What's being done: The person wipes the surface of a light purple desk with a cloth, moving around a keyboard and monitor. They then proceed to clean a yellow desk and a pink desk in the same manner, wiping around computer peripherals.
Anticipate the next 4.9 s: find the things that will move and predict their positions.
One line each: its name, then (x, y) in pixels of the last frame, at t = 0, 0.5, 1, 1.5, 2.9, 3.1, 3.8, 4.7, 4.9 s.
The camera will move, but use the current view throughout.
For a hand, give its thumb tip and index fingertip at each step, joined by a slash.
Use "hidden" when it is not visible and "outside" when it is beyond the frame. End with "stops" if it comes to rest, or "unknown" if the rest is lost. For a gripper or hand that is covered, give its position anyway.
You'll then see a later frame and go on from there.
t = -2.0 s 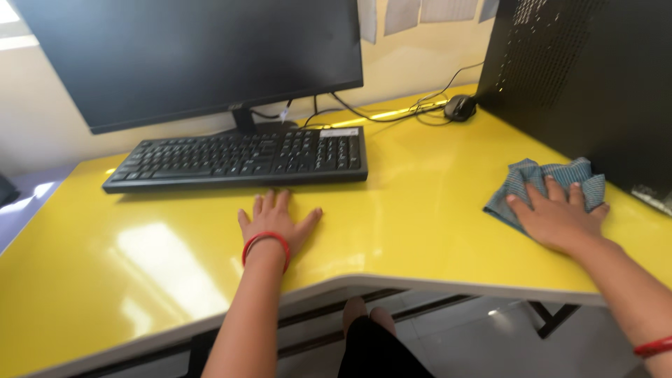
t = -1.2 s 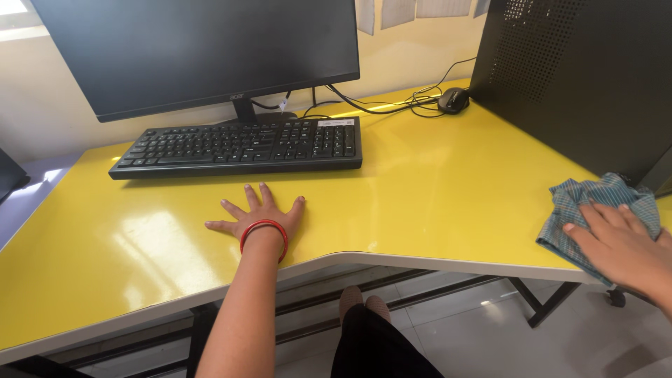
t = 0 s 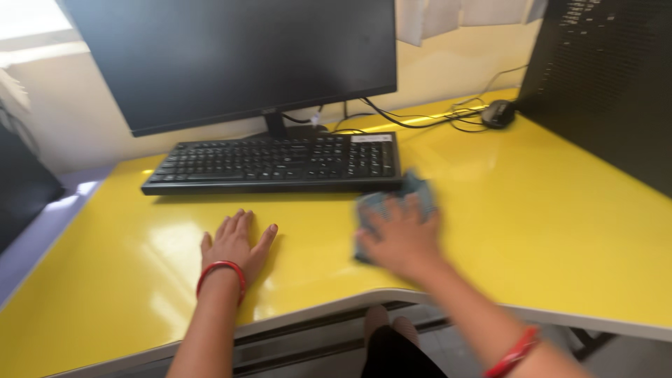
blue-grey striped cloth: (395, 214) (289, 246) (580, 209) (508, 183) outside (600, 245) (517, 209) (579, 214) (495, 181)
left hand: (276, 229)/(248, 210) (251, 215)/(238, 211) (278, 244)/(261, 214) (319, 215)/(267, 205) (319, 221)/(268, 207) (318, 219)/(267, 206) (327, 217)/(277, 202) (320, 220)/(279, 195) (322, 221)/(290, 193)
right hand: (365, 233)/(370, 206) (264, 277)/(268, 246) (531, 219)/(549, 196) (468, 189)/(480, 169) (671, 269)/outside (562, 262)/(573, 234) (482, 225)/(490, 197) (536, 224)/(549, 199) (469, 193)/(476, 171)

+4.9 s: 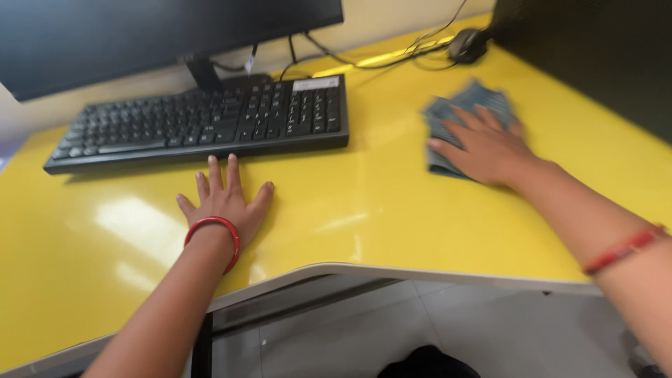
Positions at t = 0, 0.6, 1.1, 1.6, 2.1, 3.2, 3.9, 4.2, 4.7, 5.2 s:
blue-grey striped cloth: (469, 128) (477, 125) (592, 181) outside outside (524, 148) (440, 74) (411, 95) (507, 108) (539, 131)
left hand: (270, 184)/(230, 151) (278, 184)/(238, 153) (391, 199)/(334, 173) (559, 162)/(496, 129) (563, 158)/(497, 127) (305, 205)/(279, 167) (277, 201)/(232, 181) (275, 204)/(230, 183) (268, 202)/(222, 183) (261, 200)/(215, 183)
right hand: (439, 143)/(449, 116) (445, 142)/(456, 121) (556, 215)/(554, 174) outside outside (505, 183)/(496, 155) (415, 91)/(420, 72) (401, 118)/(395, 97) (480, 134)/(490, 110) (500, 164)/(502, 133)

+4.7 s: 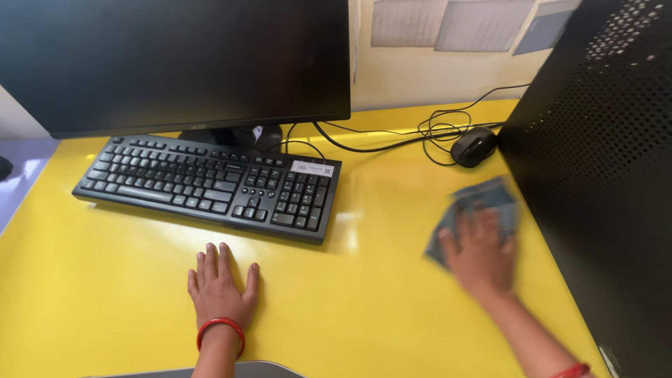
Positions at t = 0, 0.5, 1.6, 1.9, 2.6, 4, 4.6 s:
blue-grey striped cloth: (475, 218) (490, 254) (184, 296) (87, 299) (21, 228) (389, 283) (473, 202)
left hand: (253, 268)/(219, 244) (247, 267)/(213, 245) (62, 279)/(35, 250) (33, 281)/(9, 248) outside (221, 237)/(186, 223) (229, 242)/(193, 227)
right hand: (444, 238)/(463, 211) (450, 275)/(463, 241) (169, 335)/(161, 300) (83, 325)/(72, 297) (10, 256)/(4, 232) (375, 308)/(370, 274) (448, 211)/(463, 188)

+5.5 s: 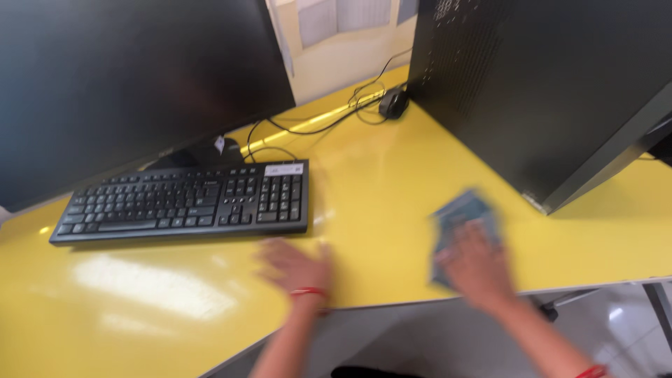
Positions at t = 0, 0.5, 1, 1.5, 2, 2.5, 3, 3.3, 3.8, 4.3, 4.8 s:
blue-grey striped cloth: (465, 235) (663, 246) (659, 190) (595, 226) (671, 216) (654, 210) outside outside outside (652, 110) (649, 118)
left hand: (320, 244)/(274, 239) (455, 219)/(413, 207) (454, 221)/(414, 206) (454, 216)/(414, 202) (449, 219)/(412, 204) (624, 240)/(555, 223) outside outside outside/(669, 152) outside/(653, 149) outside/(651, 147)
right hand: (447, 258)/(459, 232) (618, 254)/(627, 229) (628, 203)/(629, 179) (562, 239)/(572, 214) (627, 227)/(628, 203) (653, 235)/(635, 210) outside outside outside (662, 136)/(648, 115) (645, 137)/(628, 115)

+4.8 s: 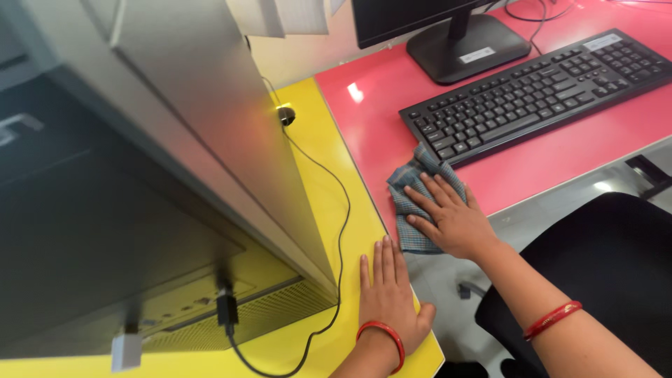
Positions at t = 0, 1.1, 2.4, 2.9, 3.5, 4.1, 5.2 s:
blue-grey striped cloth: (425, 197) (345, 136) (370, 100) (345, 89) (373, 73) (310, 160) (496, 167)
black keyboard with white label: (540, 99) (540, 99) (540, 99) (540, 99) (540, 99) (540, 99) (525, 98)
left hand: (426, 304)/(390, 245) (368, 188)/(335, 172) (361, 173)/(338, 162) (352, 185)/(330, 172) (337, 184)/(309, 171) (326, 178)/(299, 164) (402, 133)/(367, 140)
right hand: (412, 222)/(408, 189) (342, 155)/(332, 134) (361, 129)/(345, 104) (335, 117)/(318, 96) (354, 95)/(350, 68) (320, 206)/(296, 186) (513, 178)/(482, 173)

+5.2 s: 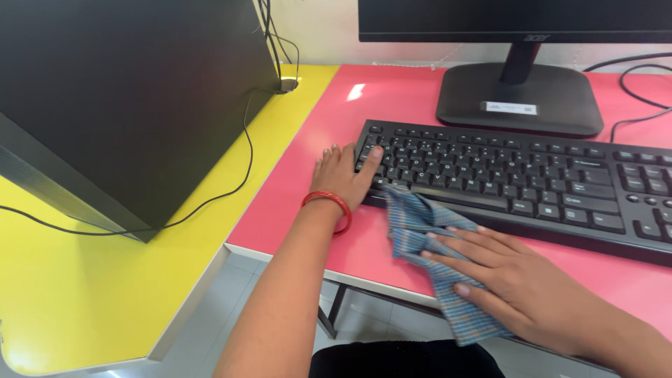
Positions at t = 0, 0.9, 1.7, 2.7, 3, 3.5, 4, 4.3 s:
blue-grey striped cloth: (443, 258) outside (649, 218) outside (511, 202) (321, 202) (579, 205) outside
black keyboard with white label: (546, 187) (588, 151) (589, 122) stops
left hand: (377, 154)/(351, 146) (386, 138)/(356, 120) (356, 161)/(315, 120) (292, 189)/(261, 164) (292, 187)/(266, 164) (274, 173)/(269, 168) (276, 181)/(263, 163) (275, 180)/(262, 161)
right hand: (456, 290)/(421, 254) outside (562, 207)/(603, 190) (635, 214)/outside (451, 215)/(507, 180) (294, 241)/(312, 191) (543, 229)/(575, 180) (640, 228)/outside

